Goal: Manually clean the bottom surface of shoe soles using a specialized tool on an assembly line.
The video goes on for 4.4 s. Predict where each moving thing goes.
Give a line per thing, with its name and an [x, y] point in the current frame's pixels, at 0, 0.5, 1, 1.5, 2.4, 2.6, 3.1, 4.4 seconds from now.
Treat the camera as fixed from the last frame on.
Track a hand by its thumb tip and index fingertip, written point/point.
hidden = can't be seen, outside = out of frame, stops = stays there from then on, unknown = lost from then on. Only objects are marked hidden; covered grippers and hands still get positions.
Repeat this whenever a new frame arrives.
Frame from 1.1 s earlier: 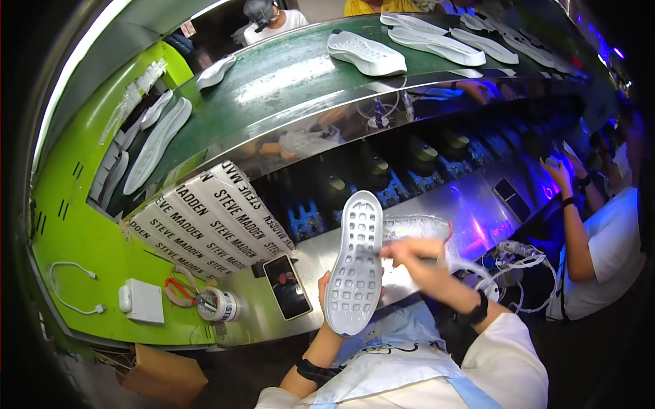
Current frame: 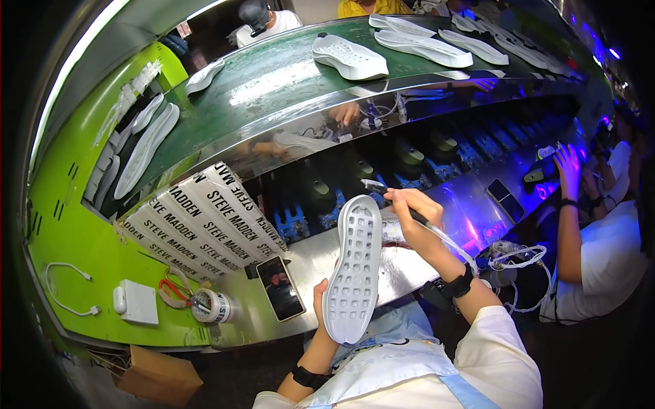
white shoe sole with grid pattern: [353, 270] [350, 270] [307, 218] [156, 141] [156, 141] [155, 143] [163, 135] [163, 135]
white shoe sole with grid pattern: [350, 57] [350, 57] [350, 57] [350, 57] [350, 57] [350, 57] [350, 57] [332, 267]
black brush tool with hose: [405, 208] [408, 209] [425, 281] [409, 250] [430, 243] [419, 239] [439, 241] [350, 307]
left hand: [323, 281]/[358, 267] [321, 281]/[355, 266] [267, 224]/[315, 205] [304, 77]/[299, 56] [171, 144]/[126, 136] [152, 183]/[119, 175] [271, 68]/[249, 88] [326, 282]/[358, 281]
right hand: [393, 195]/[387, 198] [402, 196]/[396, 201] [437, 286]/[419, 281] [409, 251]/[401, 240] [425, 243]/[423, 229] [408, 244]/[405, 228] [427, 246]/[422, 231] [344, 310]/[332, 299]

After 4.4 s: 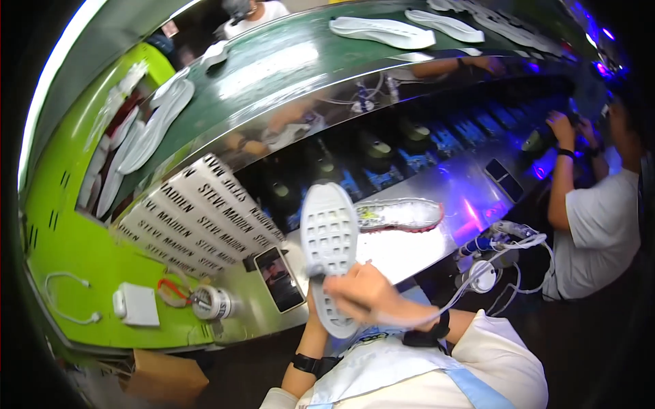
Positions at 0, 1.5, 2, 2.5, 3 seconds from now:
white shoe sole with grid pattern: [332, 256] [366, 277] [350, 229] [334, 236] [328, 221]
black brush tool with hose: [350, 297] [377, 301] [389, 263] [356, 257] [360, 281]
left hand: [327, 271]/[360, 269] [368, 256]/[379, 262] [314, 248]/[362, 229] [310, 259]/[339, 238] [298, 240]/[343, 225]
right hand: [344, 299]/[332, 289] [378, 307]/[361, 305] [384, 275]/[374, 261] [352, 255]/[344, 241] [347, 292]/[335, 279]

